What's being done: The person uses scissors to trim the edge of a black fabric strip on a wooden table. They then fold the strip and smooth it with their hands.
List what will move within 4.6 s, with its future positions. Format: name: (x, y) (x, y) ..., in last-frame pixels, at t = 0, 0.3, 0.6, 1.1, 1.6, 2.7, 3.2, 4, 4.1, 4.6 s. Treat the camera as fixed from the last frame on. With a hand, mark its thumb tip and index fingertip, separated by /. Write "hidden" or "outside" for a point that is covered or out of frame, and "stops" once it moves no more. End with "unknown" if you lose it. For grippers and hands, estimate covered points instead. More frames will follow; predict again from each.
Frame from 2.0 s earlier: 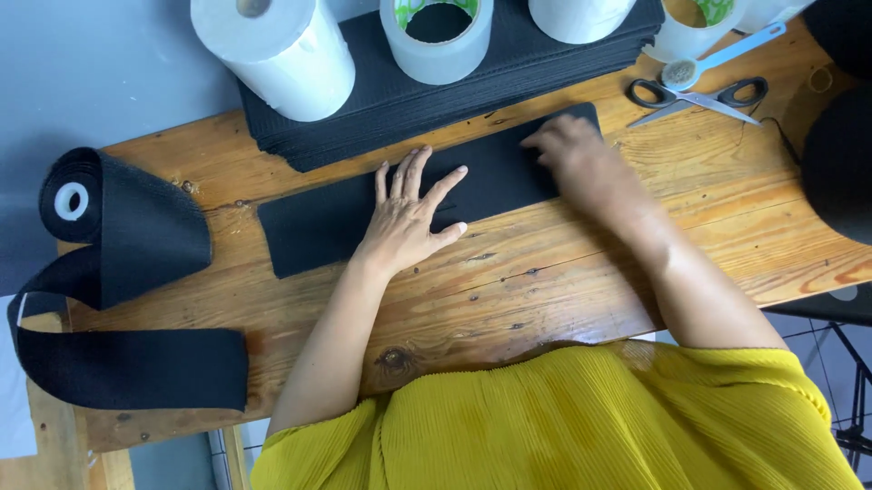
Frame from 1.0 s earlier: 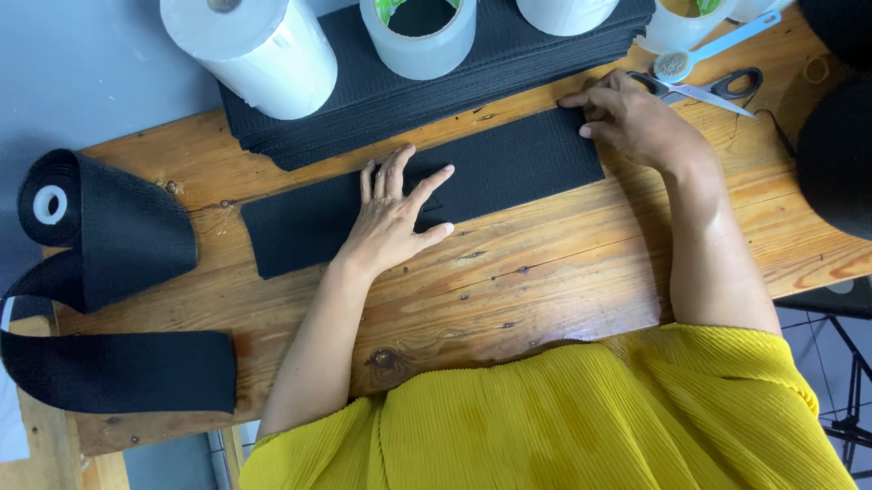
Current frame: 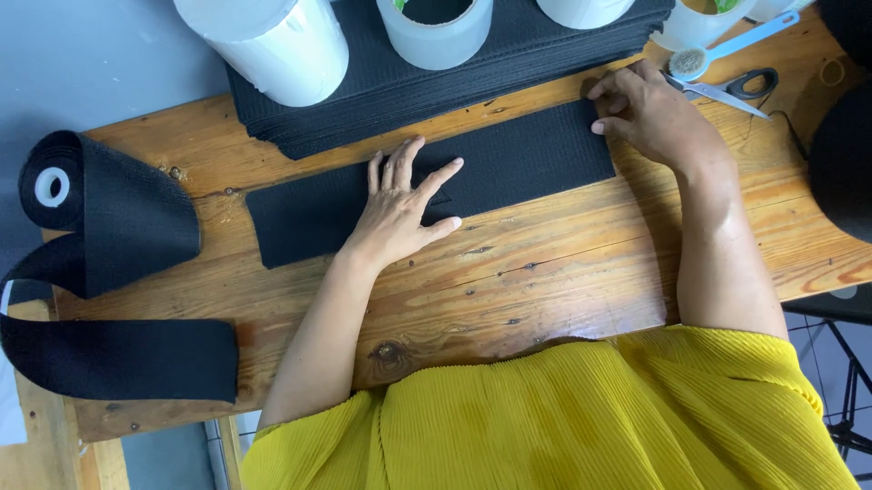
left hand: (456, 219)/(458, 163) (457, 220)/(459, 162) (462, 218)/(462, 161) (463, 222)/(452, 159) (307, 277)/(284, 192) (270, 247)/(255, 206) (270, 244)/(260, 203) (335, 226)/(316, 177) (422, 244)/(408, 174) (472, 220)/(459, 142)
right hand: (598, 127)/(593, 99) (596, 130)/(594, 94) (519, 147)/(513, 119) (477, 201)/(459, 156) (475, 199)/(457, 152) (475, 199)/(459, 153) (476, 199)/(458, 154) (475, 200)/(459, 151) (476, 201)/(459, 150) (477, 197)/(463, 145)

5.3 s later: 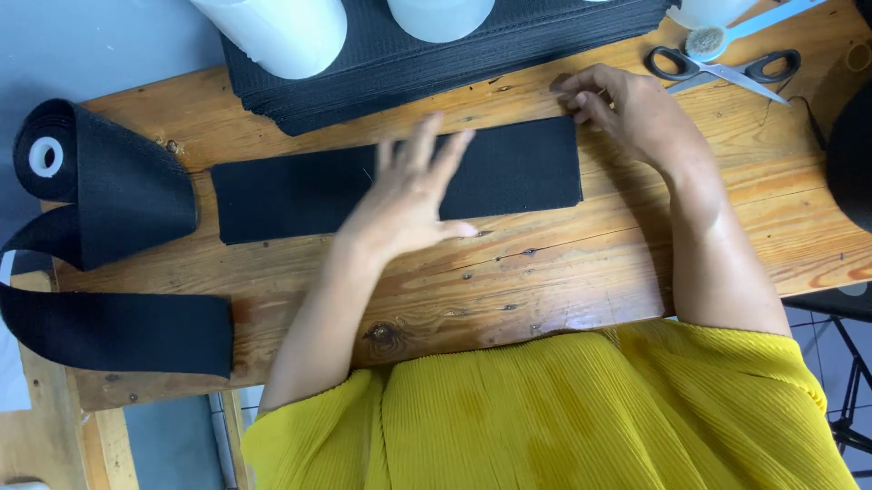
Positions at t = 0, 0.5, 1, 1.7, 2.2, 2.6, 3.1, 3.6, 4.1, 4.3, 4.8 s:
left hand: (473, 237)/(470, 128) (540, 208)/(549, 146) (541, 207)/(551, 144) (543, 203)/(553, 142) stops
right hand: (583, 96)/(561, 90) (583, 106)/(569, 92) (592, 99)/(572, 93) (598, 104)/(582, 90) (599, 101)/(578, 83) (598, 103)/(577, 84) (593, 120)/(583, 107) (623, 105)/(613, 90) (604, 106)/(598, 98) (587, 108)/(592, 95) (570, 115)/(572, 112)

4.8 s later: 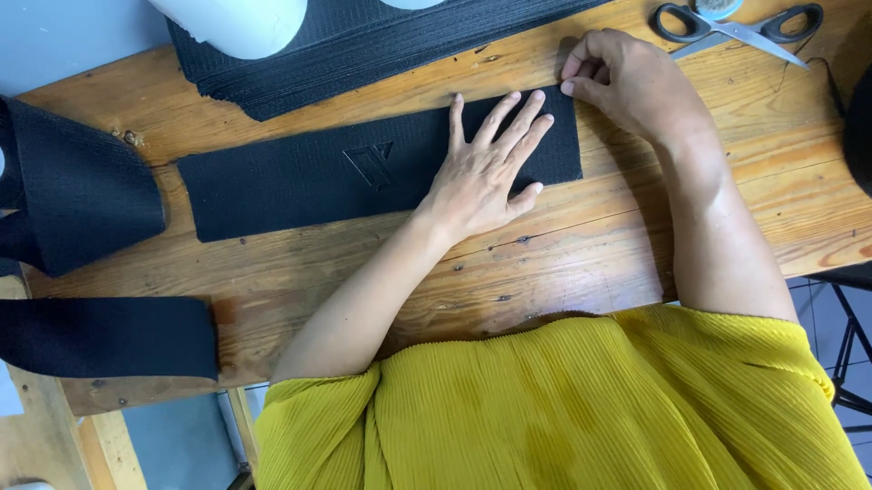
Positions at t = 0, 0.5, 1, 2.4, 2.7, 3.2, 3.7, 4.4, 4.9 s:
left hand: (542, 186)/(548, 115) (564, 182)/(574, 123) (564, 181)/(573, 122) (567, 181)/(572, 122) (564, 181)/(575, 120) (566, 177)/(573, 118) (567, 176)/(561, 121) stops
right hand: (567, 87)/(568, 84) (571, 86)/(571, 81) (604, 84)/(600, 98) (584, 121)/(591, 133) (613, 73)/(617, 89) (625, 53)/(621, 64) (595, 80)/(590, 77) (570, 79)/(571, 74) (581, 89)/(581, 85)

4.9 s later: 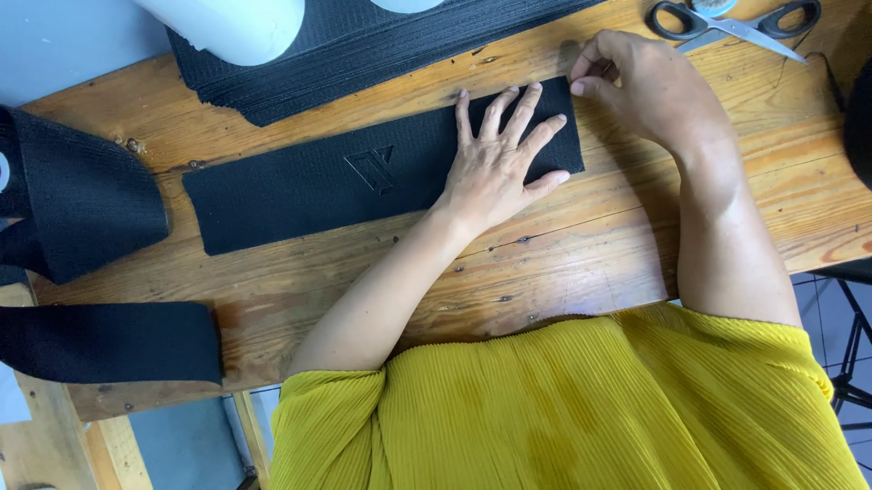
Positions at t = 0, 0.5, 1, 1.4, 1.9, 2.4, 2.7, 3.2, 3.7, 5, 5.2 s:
black fabric strip with embossed logo: (381, 170) (381, 170) (382, 169) (385, 169) (395, 189) (388, 188) (373, 187) (360, 161) (360, 156) (363, 149) (363, 148)
left hand: (566, 175)/(562, 120) (566, 174)/(562, 118) (542, 126)/(553, 111) (546, 119)/(534, 79) (550, 122)/(532, 90) (546, 125)/(536, 99) (539, 92)/(525, 94) (536, 83)/(526, 81) (543, 75)/(528, 91) (539, 64)/(522, 87) (538, 65)/(523, 89)
right hand: (581, 86)/(580, 83) (562, 103)/(563, 94) (563, 102)/(564, 95) (561, 103)/(574, 81) (565, 105)/(579, 78) (565, 122)/(582, 108) (548, 122)/(563, 113) (544, 160)/(578, 167) (548, 156)/(569, 175) (540, 161)/(566, 174) (537, 161)/(566, 176)

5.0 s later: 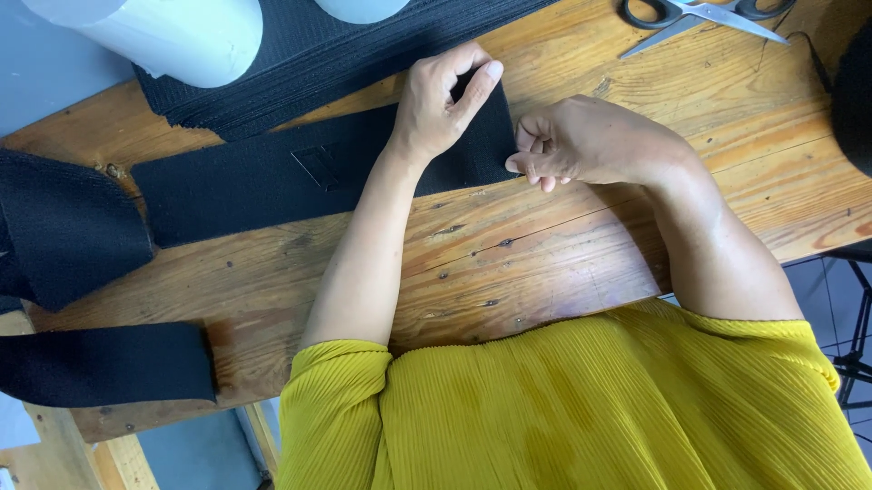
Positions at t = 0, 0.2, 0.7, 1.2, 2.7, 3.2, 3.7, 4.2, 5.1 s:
left hand: (498, 68)/(486, 91) (498, 68)/(488, 93) (486, 62)/(473, 89) (481, 56)/(480, 84) (491, 63)/(478, 94) (491, 61)/(484, 87) (491, 62)/(483, 85) (496, 66)/(490, 79) (489, 62)/(478, 69)
right hand: (511, 164)/(537, 176) (507, 165)/(537, 178) (495, 168)/(521, 187) (496, 159)/(528, 185) (499, 129)/(529, 152) (498, 133)/(538, 166) (524, 127)/(537, 168) (516, 156)/(537, 184) (532, 124)/(535, 155)

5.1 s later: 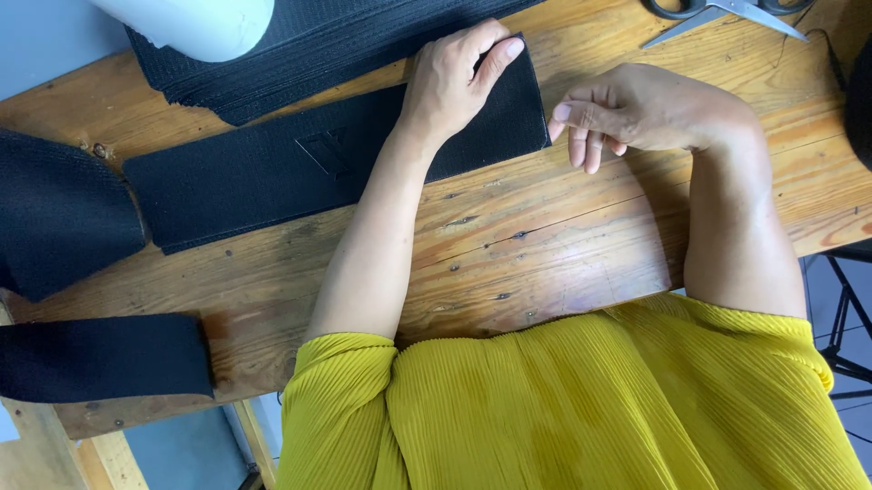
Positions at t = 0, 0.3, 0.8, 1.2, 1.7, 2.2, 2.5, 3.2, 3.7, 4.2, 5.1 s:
black fabric strip with embossed logo: (335, 151) (333, 154) (331, 154) (334, 159) (355, 156) (363, 155) (363, 151) (365, 165) (366, 167) (378, 161) (367, 171)
left hand: (517, 47)/(502, 55) (514, 45)/(503, 56) (514, 45)/(501, 56) (514, 51)/(502, 51) (532, 46)/(515, 56) (544, 44)/(521, 55) (547, 46)/(530, 54) (251, 269)/(214, 145) (253, 266)/(219, 167) (210, 261)/(164, 175) (197, 267)/(169, 204)
right hand: (557, 114)/(557, 146) (533, 141)/(569, 164) (535, 131)/(565, 166) (521, 111)/(557, 133) (539, 105)/(580, 121) (546, 89)/(591, 109) (539, 87)/(568, 118) (550, 86)/(591, 107) (547, 82)/(595, 103) (548, 83)/(594, 107) (545, 82)/(580, 112)

